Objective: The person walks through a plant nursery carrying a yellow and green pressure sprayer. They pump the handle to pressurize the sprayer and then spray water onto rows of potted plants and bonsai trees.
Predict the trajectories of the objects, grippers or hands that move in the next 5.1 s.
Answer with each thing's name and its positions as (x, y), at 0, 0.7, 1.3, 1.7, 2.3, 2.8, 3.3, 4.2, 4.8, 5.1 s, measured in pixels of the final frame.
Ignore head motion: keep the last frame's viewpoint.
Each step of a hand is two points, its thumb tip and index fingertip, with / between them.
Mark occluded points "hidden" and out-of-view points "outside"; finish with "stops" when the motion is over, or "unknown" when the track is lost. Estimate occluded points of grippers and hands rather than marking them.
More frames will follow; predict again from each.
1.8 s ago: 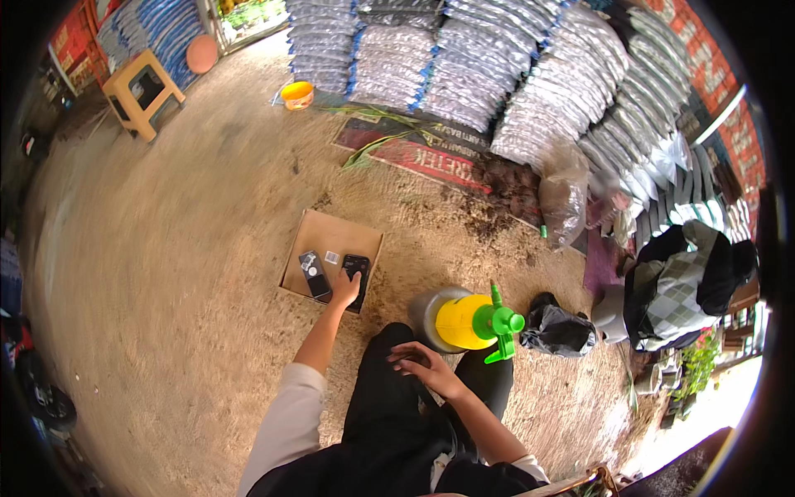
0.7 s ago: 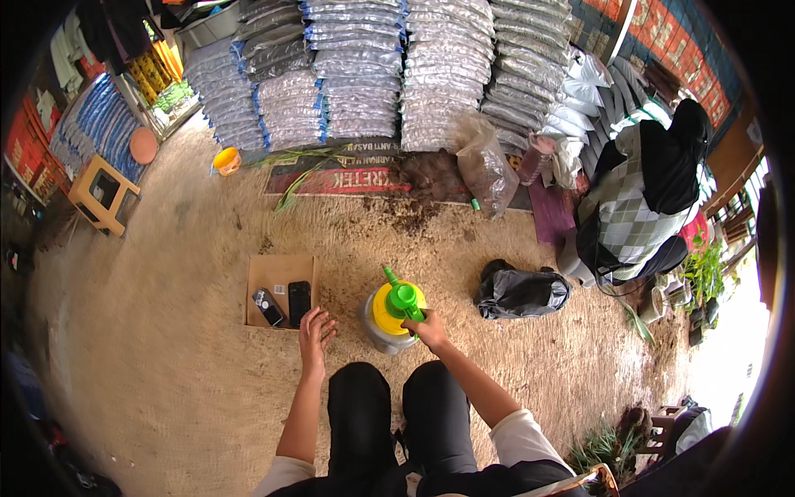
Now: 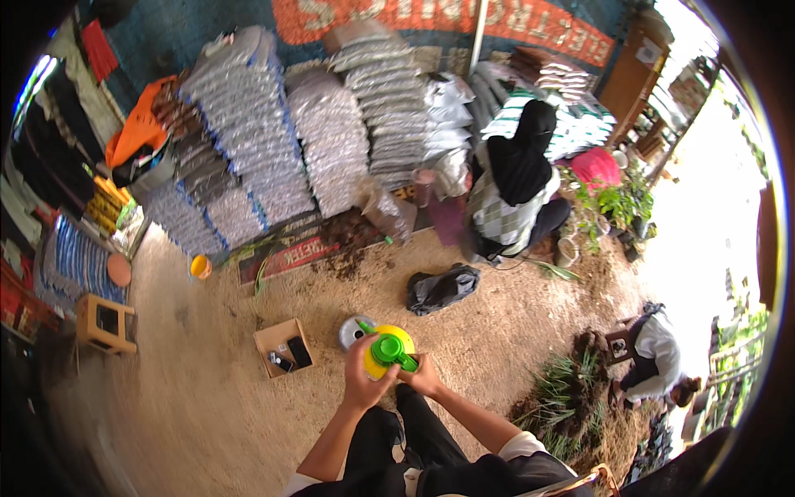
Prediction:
yellow and green pressure sprayer: (389, 352) (639, 352) (687, 260) (701, 231) (716, 215) (722, 215) (723, 230) (729, 214) (721, 207) (726, 198)
left hand: (392, 360)/(380, 341) (652, 334)/(643, 333) (693, 262)/(688, 262) (704, 236)/(701, 236) (721, 217)/(719, 220) (726, 218)/(725, 221) (726, 233)/(724, 235) (713, 218)/(709, 220) (709, 209)/(709, 218) (709, 208)/(708, 216)
right hand: (397, 370)/(398, 369) (600, 360)/(598, 362) (665, 281)/(663, 282) (685, 251)/(683, 253) (702, 232)/(701, 234) (712, 231)/(710, 232) (715, 241)/(715, 242) (729, 224)/(726, 225) (725, 208)/(723, 209) (724, 202)/(722, 204)

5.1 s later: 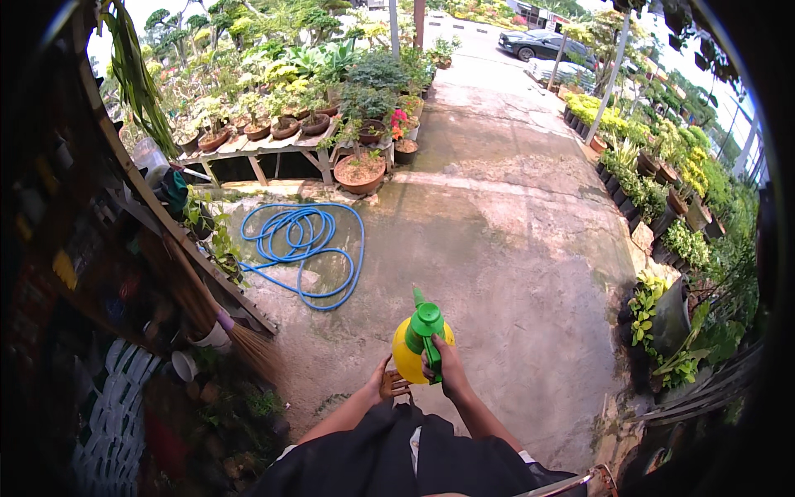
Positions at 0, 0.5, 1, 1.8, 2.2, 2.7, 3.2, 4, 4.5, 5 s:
yellow and green pressure sprayer: (421, 344) (436, 244) (455, 178) (427, 140) (387, 125) (350, 118) (332, 112) (270, 118) (227, 129) (199, 136)
left hand: (390, 354)/(409, 370) (374, 253)/(380, 259) (414, 183)/(415, 189) (393, 154)/(395, 160) (358, 136)/(360, 140) (333, 132)/(334, 137) (307, 141)/(309, 146) (236, 153)/(239, 157) (215, 137)/(216, 141) (187, 149)/(188, 152)
right hand: (436, 336)/(428, 356) (451, 226)/(448, 244) (463, 170)/(463, 181) (432, 132)/(435, 141) (389, 117)/(393, 124) (356, 116)/(358, 117) (337, 112)/(339, 111) (274, 115)/(275, 115) (231, 127)/(232, 127) (201, 134)/(201, 134)

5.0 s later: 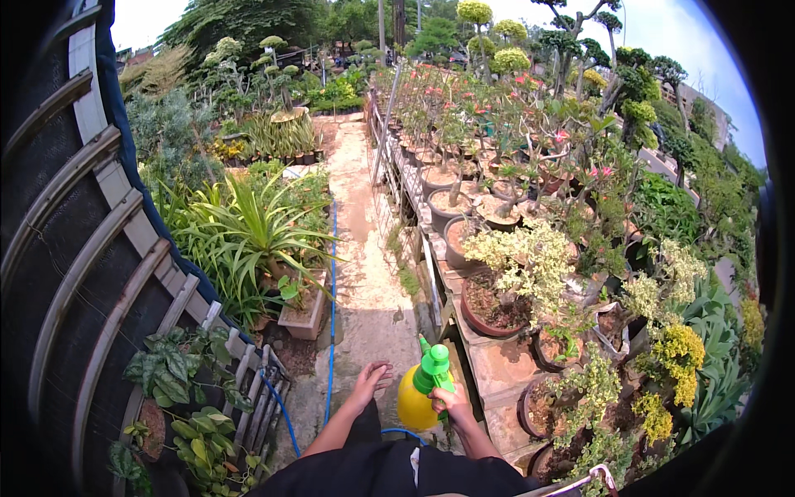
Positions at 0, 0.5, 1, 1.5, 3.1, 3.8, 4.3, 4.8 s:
yellow and green pressure sprayer: (425, 390) (390, 285) (384, 230) (359, 207) (352, 131) (343, 118) (341, 111) (340, 104)
left hand: (383, 366)/(388, 363) (362, 292)/(364, 296) (358, 262)/(359, 272) (345, 221)/(355, 229) (343, 142)/(349, 147) (336, 127)/(342, 129) (335, 120)/(340, 123) (336, 111)/(341, 111)
right hand: (432, 394)/(434, 394) (401, 292)/(402, 295) (390, 237)/(393, 239) (362, 193)/(363, 194) (352, 118)/(351, 122) (343, 108)/(343, 111) (341, 99)/(341, 102) (341, 96)/(339, 99)

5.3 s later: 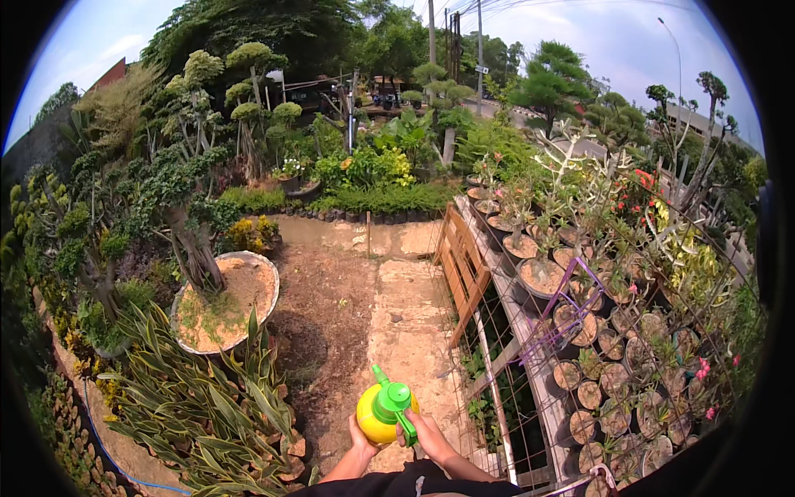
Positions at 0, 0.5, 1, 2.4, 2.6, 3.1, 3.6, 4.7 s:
yellow and green pressure sprayer: (386, 409) (397, 309) (401, 258) (446, 202) (441, 198) (433, 192) (431, 192) (421, 174)
left hand: (352, 414)/(382, 409) (370, 328)/(391, 324) (380, 275)/(397, 276) (436, 210)/(438, 223) (432, 206)/(434, 220) (424, 200)/(426, 214) (421, 200)/(424, 213) (432, 165)/(435, 165)
right hand: (410, 410)/(399, 431) (413, 292)/(410, 309) (412, 237)/(407, 248) (446, 185)/(440, 189) (442, 180)/(436, 185) (433, 176)/(427, 179) (431, 176)/(424, 179) (424, 178)/(422, 179)

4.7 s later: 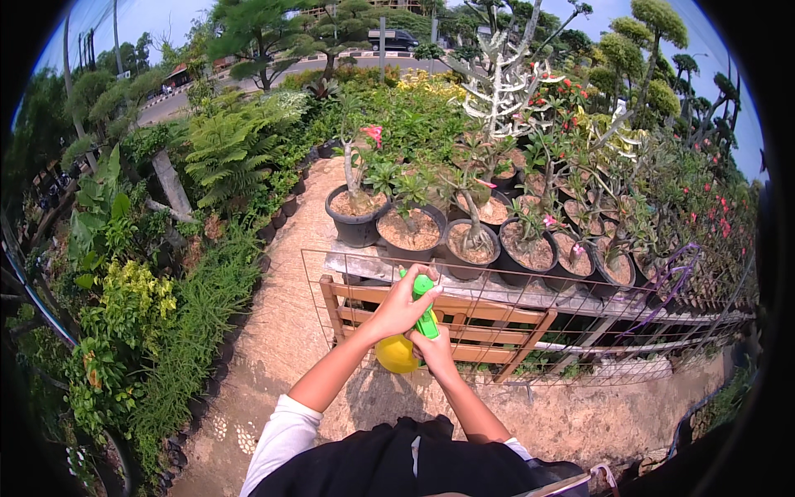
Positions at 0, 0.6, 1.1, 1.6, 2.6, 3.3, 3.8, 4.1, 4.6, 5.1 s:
yellow and green pressure sprayer: (405, 333) (432, 341) (425, 332) (420, 330) (417, 313) (425, 320) (426, 327) (431, 321) (433, 309) (442, 298)
left hand: (439, 290)/(433, 278) (441, 291)/(445, 298) (438, 239)/(445, 251) (426, 284)/(430, 279) (387, 339)/(404, 341) (393, 345)/(406, 347) (393, 351)/(407, 351) (398, 346)/(410, 346) (399, 333)/(410, 333) (406, 322)/(419, 321)
right hand: (409, 331)/(415, 337) (431, 345)/(432, 349) (427, 340)/(429, 346) (428, 324)/(431, 332) (442, 304)/(432, 327) (452, 314)/(441, 333) (452, 320)/(442, 340) (457, 314)/(446, 337) (462, 305)/(450, 329) (472, 296)/(457, 321)

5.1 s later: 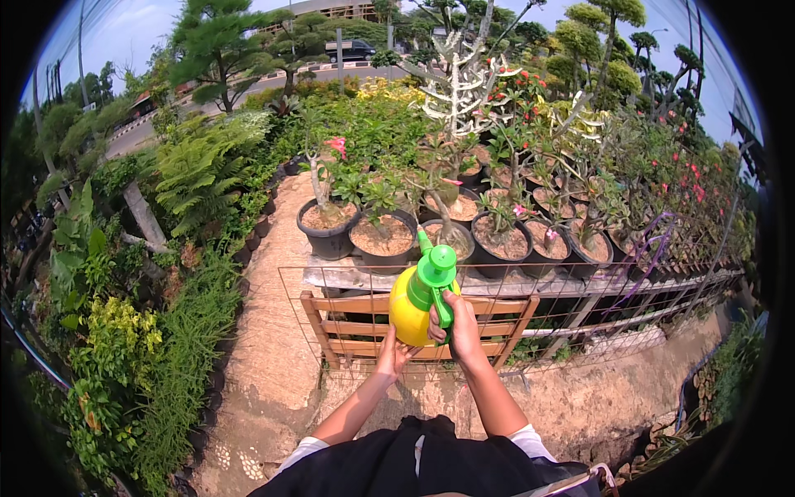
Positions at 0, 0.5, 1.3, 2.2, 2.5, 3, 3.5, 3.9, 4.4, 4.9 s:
yellow and green pressure sprayer: (421, 298) (428, 283) (445, 308) (422, 349) (429, 366) (445, 370) (437, 371) (377, 351) (255, 316) (234, 253)
left hand: (390, 327)/(402, 324) (395, 311)/(411, 310) (412, 331)/(425, 333) (392, 367)/(409, 377) (398, 384)/(415, 394) (412, 392)/(426, 401) (396, 397)/(417, 405) (348, 386)/(378, 394) (254, 358)/(283, 365) (235, 293)/(257, 308)
right hand: (449, 291)/(438, 318) (457, 275)/(446, 303) (472, 296)/(461, 319) (444, 334)/(439, 354) (450, 349)/(444, 368) (465, 355)/(459, 376) (460, 354)/(454, 376) (388, 335)/(386, 359) (273, 303)/(270, 325) (242, 248)/(236, 266)

